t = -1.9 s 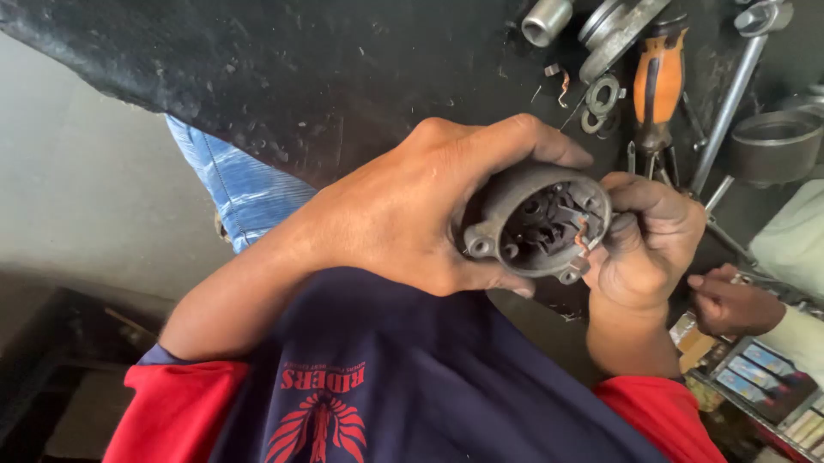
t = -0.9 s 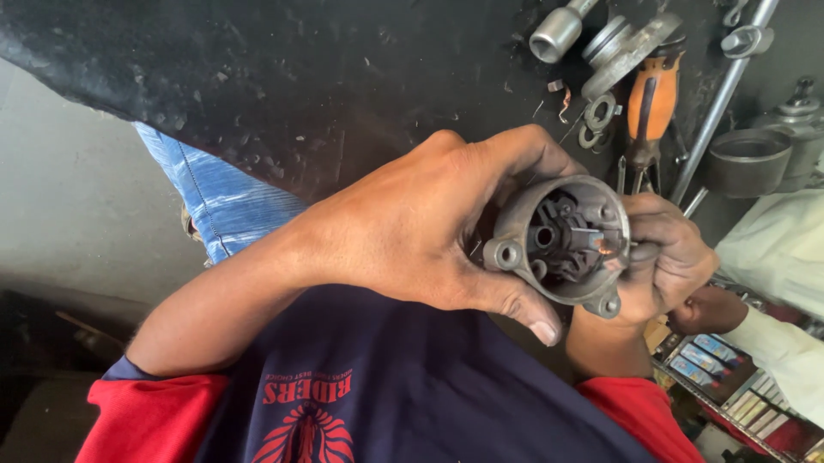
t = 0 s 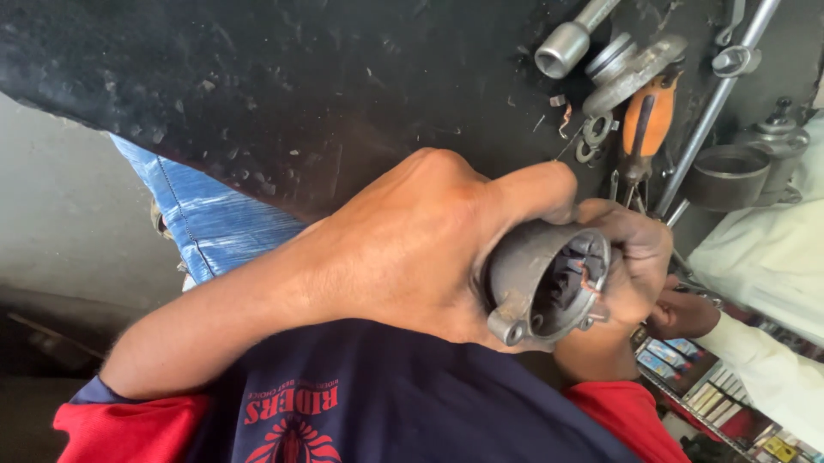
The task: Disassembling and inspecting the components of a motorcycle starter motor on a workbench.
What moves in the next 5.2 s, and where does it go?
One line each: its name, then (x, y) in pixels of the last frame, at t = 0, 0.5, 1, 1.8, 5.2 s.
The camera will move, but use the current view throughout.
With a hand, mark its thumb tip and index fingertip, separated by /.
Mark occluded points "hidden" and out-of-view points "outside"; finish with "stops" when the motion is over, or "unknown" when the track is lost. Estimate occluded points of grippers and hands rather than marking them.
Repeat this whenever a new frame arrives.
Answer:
round metal starter motor end housing: (547, 280) (543, 285) (547, 278) (550, 253) (547, 235)
small blue and yellow spanner: hidden hidden hidden (599, 274) (584, 269)
left hand: (545, 339)/(545, 218) (517, 336)/(554, 218) (515, 302)/(558, 216) (514, 280)/(580, 190) (514, 269)/(569, 184)
right hand: (607, 259)/(575, 253) (595, 239)/(575, 241) (607, 246)/(589, 232) (586, 349)/(592, 373) unknown

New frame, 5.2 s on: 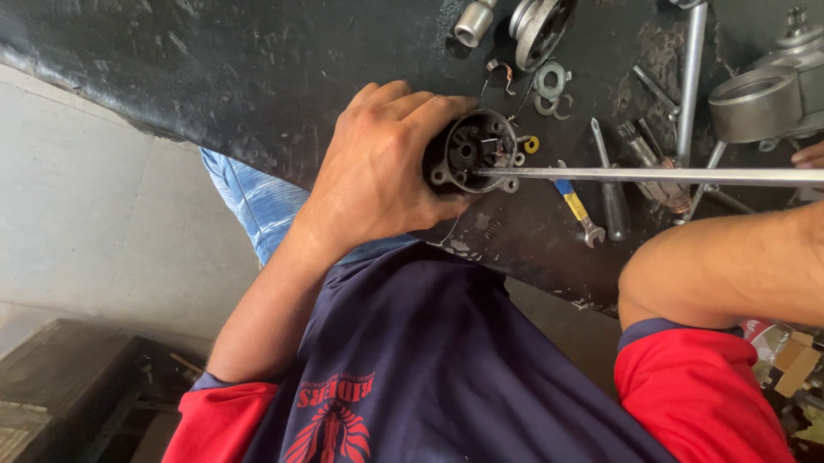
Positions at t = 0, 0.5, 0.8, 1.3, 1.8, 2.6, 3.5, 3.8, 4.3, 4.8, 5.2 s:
round metal starter motor end housing: (475, 153) (474, 152) (472, 153) (465, 158) (459, 168) (455, 189) (458, 184) stops
long screwdriver with orange handle: hidden hidden hidden (772, 122) (681, 191) (700, 295) (561, 246) (635, 212) (610, 200) (608, 197) (626, 179)
left hand: (465, 195)/(469, 103) (462, 196)/(467, 101) (462, 194)/(463, 104) (455, 200)/(452, 111) (453, 211)/(454, 117) (441, 233)/(445, 146) (443, 229)/(446, 138) stops

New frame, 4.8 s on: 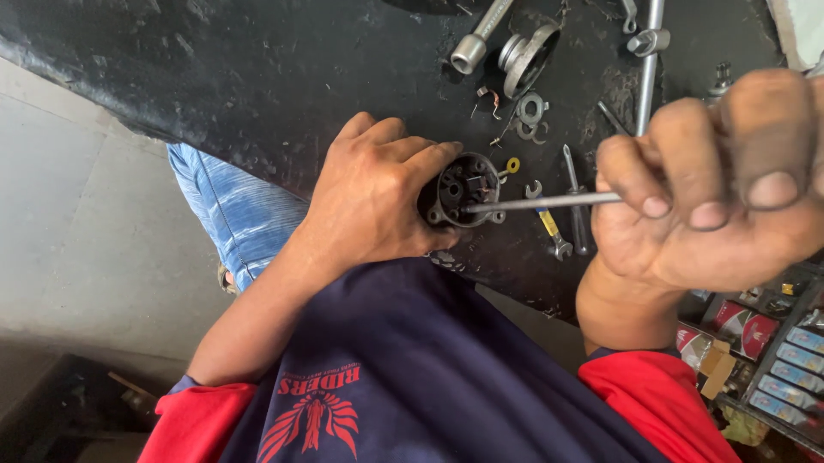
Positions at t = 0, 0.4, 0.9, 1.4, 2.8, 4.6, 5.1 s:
round metal starter motor end housing: (465, 190) (466, 190) (464, 189) (464, 188) (458, 199) (508, 182) (510, 191)
long screwdriver with orange handle: (615, 197) (628, 183) (620, 209) (675, 205) (714, 127) (669, 173) (671, 146)
small screw: hidden hidden hidden hidden (517, 169) hidden (508, 142)
left hand: (447, 233)/(454, 147) (446, 232)/(453, 146) (447, 232)/(454, 146) (448, 232)/(453, 146) (460, 239)/(478, 150) (568, 111)/(568, 95) (500, 236)/(499, 144)
right hand: outside/(798, 185) (818, 202)/(786, 181) (807, 213)/(786, 220) (813, 175)/(782, 142) outside/(820, 144) (709, 176)/(697, 183) unknown

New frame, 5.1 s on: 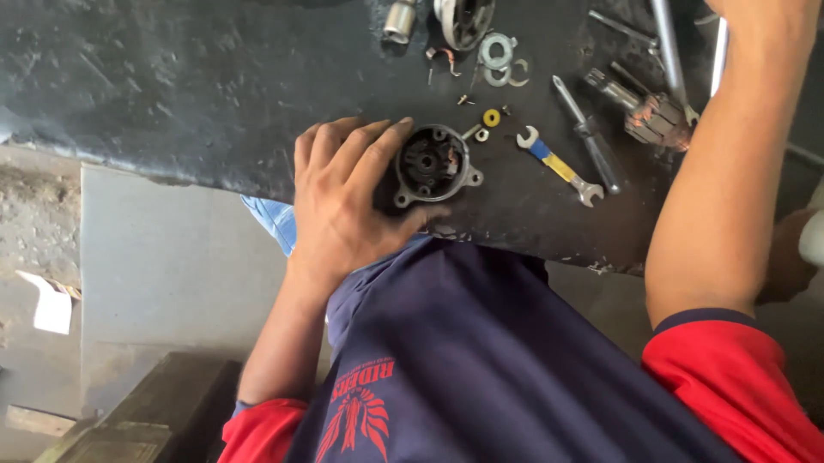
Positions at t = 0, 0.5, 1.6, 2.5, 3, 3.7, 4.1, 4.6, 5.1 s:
round metal starter motor end housing: (431, 163) (423, 167) (400, 164) (402, 164) (401, 166) (404, 164) (406, 164) (398, 165) (402, 170)
long screwdriver with orange handle: (623, 47) (501, 7) stops
dark brush holder ring: (431, 161) (431, 161) (426, 158) (423, 160) (426, 170) (429, 196) (491, 153) (524, 104) (522, 100)
left hand: (444, 210)/(401, 120) (427, 206)/(386, 128) (406, 200)/(371, 130) (399, 206)/(373, 130) (401, 205)/(371, 131) (404, 206)/(372, 131) (401, 208)/(370, 131) (404, 197)/(367, 131) (401, 204)/(373, 137)

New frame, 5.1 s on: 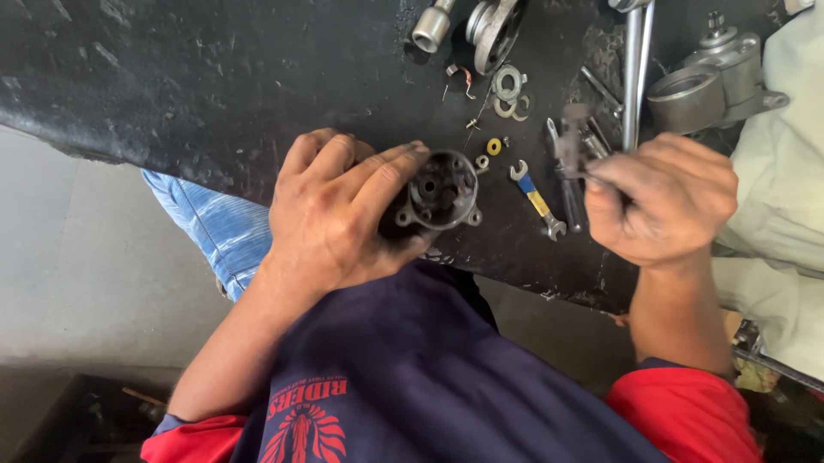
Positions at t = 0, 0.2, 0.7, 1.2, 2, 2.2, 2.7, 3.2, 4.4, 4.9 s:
round metal starter motor end housing: (440, 189) (441, 202) (439, 214) (439, 212) (442, 208) (441, 208) (440, 209) (442, 208) (441, 212) (440, 214)
dark brush holder ring: (574, 144) (499, 123) (419, 115) (420, 123) stops
left hand: (423, 221)/(420, 149) (418, 235)/(426, 163) (418, 246)/(425, 172) (429, 238)/(422, 168) (430, 230)/(423, 166) (427, 233)/(423, 167) (425, 234)/(421, 168) (429, 232)/(422, 167) (416, 244)/(433, 166) (417, 245)/(433, 168)
right hand: (603, 162)/(614, 150) (540, 142)/(535, 139) (468, 135)/(455, 126) (458, 241)/(462, 223) (459, 221)/(443, 206) (457, 224)/(439, 202) (457, 228)/(437, 202) (480, 210)/(468, 203) (474, 226)/(453, 212) (472, 229)/(457, 215)

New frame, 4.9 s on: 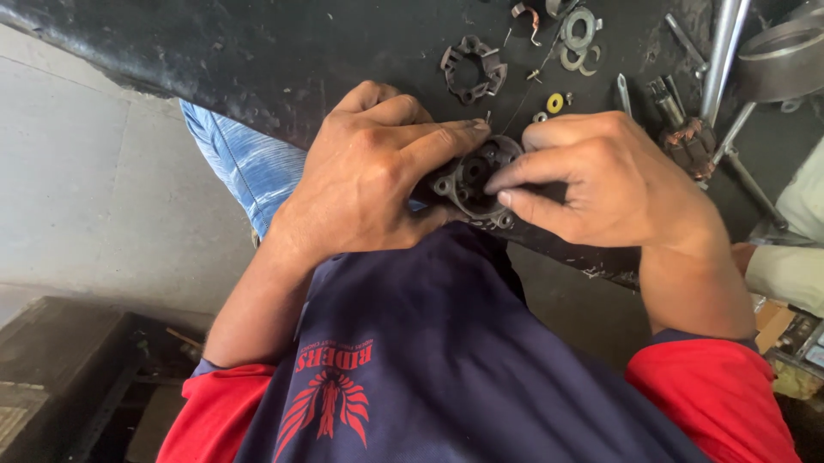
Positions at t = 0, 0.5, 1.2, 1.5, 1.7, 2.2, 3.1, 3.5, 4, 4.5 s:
round metal starter motor end housing: (482, 179) (482, 184) (474, 185) (466, 187) (465, 188) (479, 189) (481, 192) (481, 189) stops
left hand: (452, 211)/(480, 126) (451, 215)/(476, 134) (453, 214)/(470, 131) (454, 214)/(469, 127) (453, 214)/(468, 127) (444, 226)/(468, 134) (442, 231)/(465, 140) (449, 228)/(462, 140) stops
right hand: (513, 198)/(499, 181) (517, 221)/(500, 202) (501, 180)/(493, 164) (466, 174)/(472, 157) (468, 168)/(474, 160) outside outside outside outside outside

